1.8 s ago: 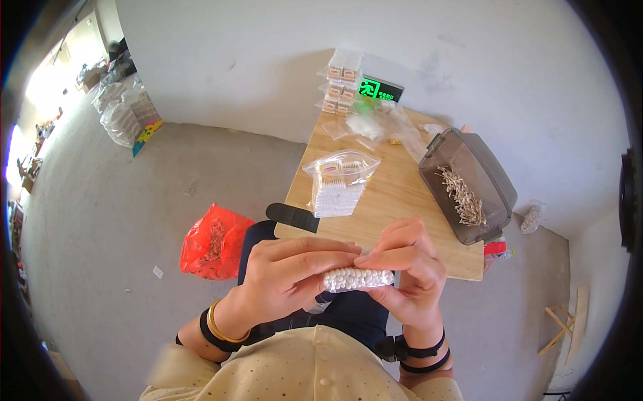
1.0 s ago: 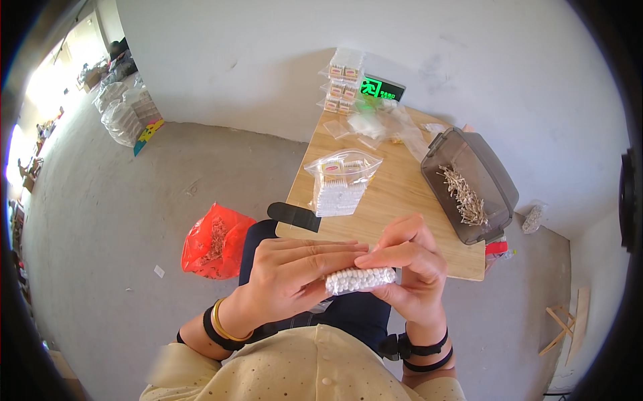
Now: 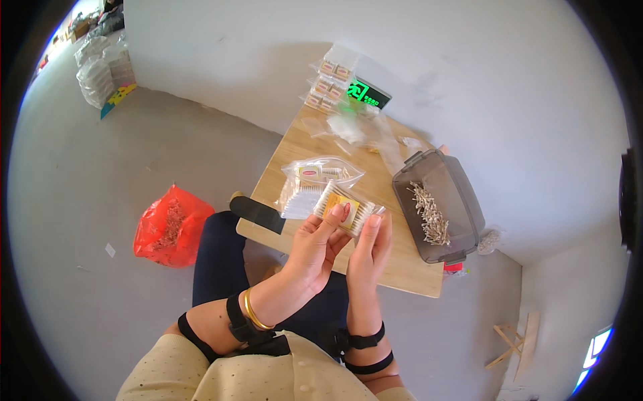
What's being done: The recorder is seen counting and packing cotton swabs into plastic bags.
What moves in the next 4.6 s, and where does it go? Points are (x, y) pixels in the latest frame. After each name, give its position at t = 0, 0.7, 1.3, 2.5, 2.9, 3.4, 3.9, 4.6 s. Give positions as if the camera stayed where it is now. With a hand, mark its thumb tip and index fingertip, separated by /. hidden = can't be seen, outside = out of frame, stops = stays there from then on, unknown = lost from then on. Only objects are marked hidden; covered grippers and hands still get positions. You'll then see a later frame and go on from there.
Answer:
small labeled pack of cotton swabs: (347, 209) (349, 210) (373, 248) (364, 243) (366, 281) (369, 289) (364, 293) (347, 280)
left hand: (336, 205)/(343, 205) (349, 211)/(352, 207) (273, 243)/(269, 231) (362, 250)/(361, 235) (365, 291)/(377, 266) (370, 297)/(382, 268) (370, 303)/(388, 274) (343, 283)/(360, 258)
right hand: (382, 215)/(364, 222) (379, 208)/(363, 214) (383, 242)/(383, 252) (383, 255)/(374, 247) (359, 275)/(358, 264) (349, 279)/(350, 264) (337, 291)/(341, 275) (329, 283)/(332, 262)

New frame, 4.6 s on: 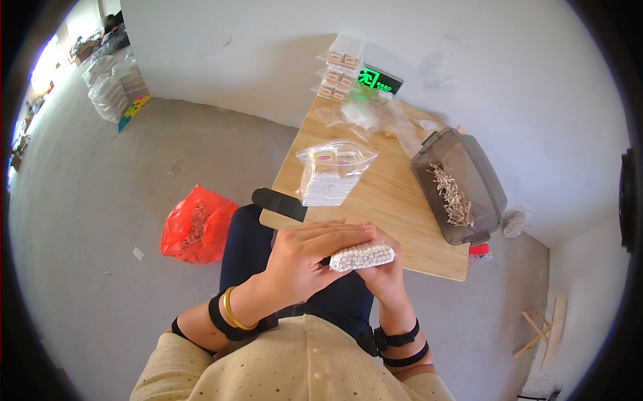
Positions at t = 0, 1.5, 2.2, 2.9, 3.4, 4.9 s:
small labeled pack of cotton swabs: (362, 257) (356, 254) (350, 271) (352, 274) (353, 285) (326, 223)
left hand: (358, 260)/(371, 232) (336, 266)/(348, 242) (322, 264)/(346, 246) (323, 266)/(343, 248) (329, 273)/(341, 258) (287, 209)/(287, 204)
right hand: (345, 262)/(347, 239) (351, 264)/(348, 239) (339, 285)/(336, 250) (332, 287)/(332, 241) (327, 292)/(322, 257) (321, 236)/(328, 194)

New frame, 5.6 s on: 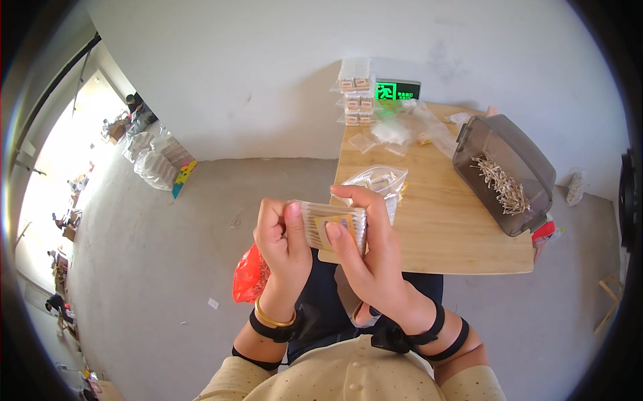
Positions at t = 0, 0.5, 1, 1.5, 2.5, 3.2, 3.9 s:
small labeled pack of cotton swabs: (331, 227) (346, 232) (386, 255) (374, 158) (383, 182) hidden hidden
large clear zip bag of swab packs: (379, 186) (379, 186) (379, 186) (373, 199) (371, 194) (379, 195) (375, 200)
left hand: (290, 202)/(294, 219) (303, 198)/(315, 220) (356, 215)/(357, 226) (361, 197)/(373, 195) (374, 221)/(370, 200) (381, 218)/(385, 183) (367, 218)/(375, 189)
right hand: (331, 228)/(343, 191) (364, 229)/(358, 212) (401, 251)/(396, 237) (388, 166)/(383, 155) (387, 187)/(385, 176) (396, 176)/(406, 169) (384, 168)/(396, 177)

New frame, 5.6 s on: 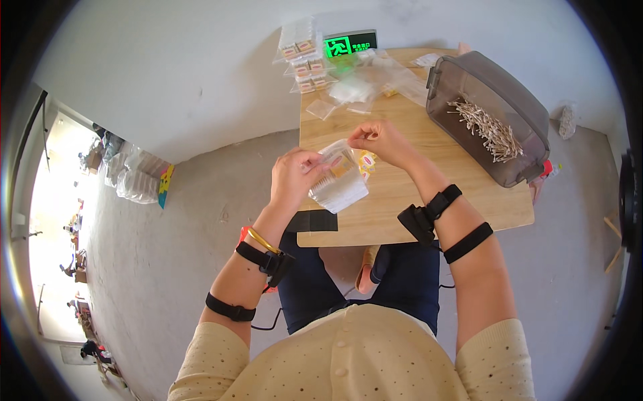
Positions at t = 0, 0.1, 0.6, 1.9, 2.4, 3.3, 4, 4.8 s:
large clear zip bag of swab packs: (338, 177) (338, 178) (340, 179) (339, 180) (340, 182) (359, 184) (399, 207) (397, 206)
left hand: (326, 168)/(320, 159) (326, 169)/(322, 163) (331, 174)/(328, 171) (310, 175)/(305, 175) (310, 177)/(312, 184) (330, 196)/(331, 199) (400, 223)/(383, 194) (411, 237)/(381, 195)
right hand: (349, 144)/(351, 144) (353, 145)/(355, 146) (360, 151)/(363, 150) (369, 154)/(374, 152) (367, 161)/(371, 163) (393, 160)/(393, 163) (411, 198)/(412, 175) (394, 216)/(398, 184)

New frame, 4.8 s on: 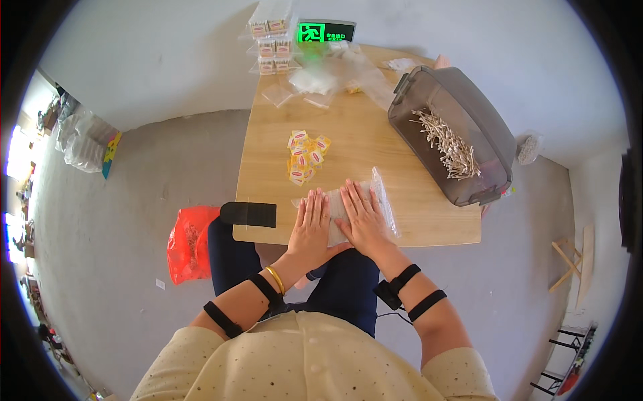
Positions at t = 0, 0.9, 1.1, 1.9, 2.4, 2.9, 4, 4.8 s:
large clear zip bag of swab packs: (342, 211) (348, 212) (348, 213) (350, 223) (341, 239) (317, 266) (276, 338) (252, 359)
left hand: (353, 244)/(326, 197) (352, 240)/(327, 198) (352, 241)/(329, 199) (325, 229)/(310, 209) (290, 247)/(281, 205) (221, 286)/(198, 324) (160, 322)/(151, 343) (148, 333)/(136, 357)
right hand: (337, 220)/(346, 188) (353, 211)/(364, 179) (359, 206)/(372, 177) (384, 217)/(387, 204) (391, 258)/(411, 221) (442, 296)/(449, 309) (448, 323)/(466, 366) (434, 336)/(459, 400)

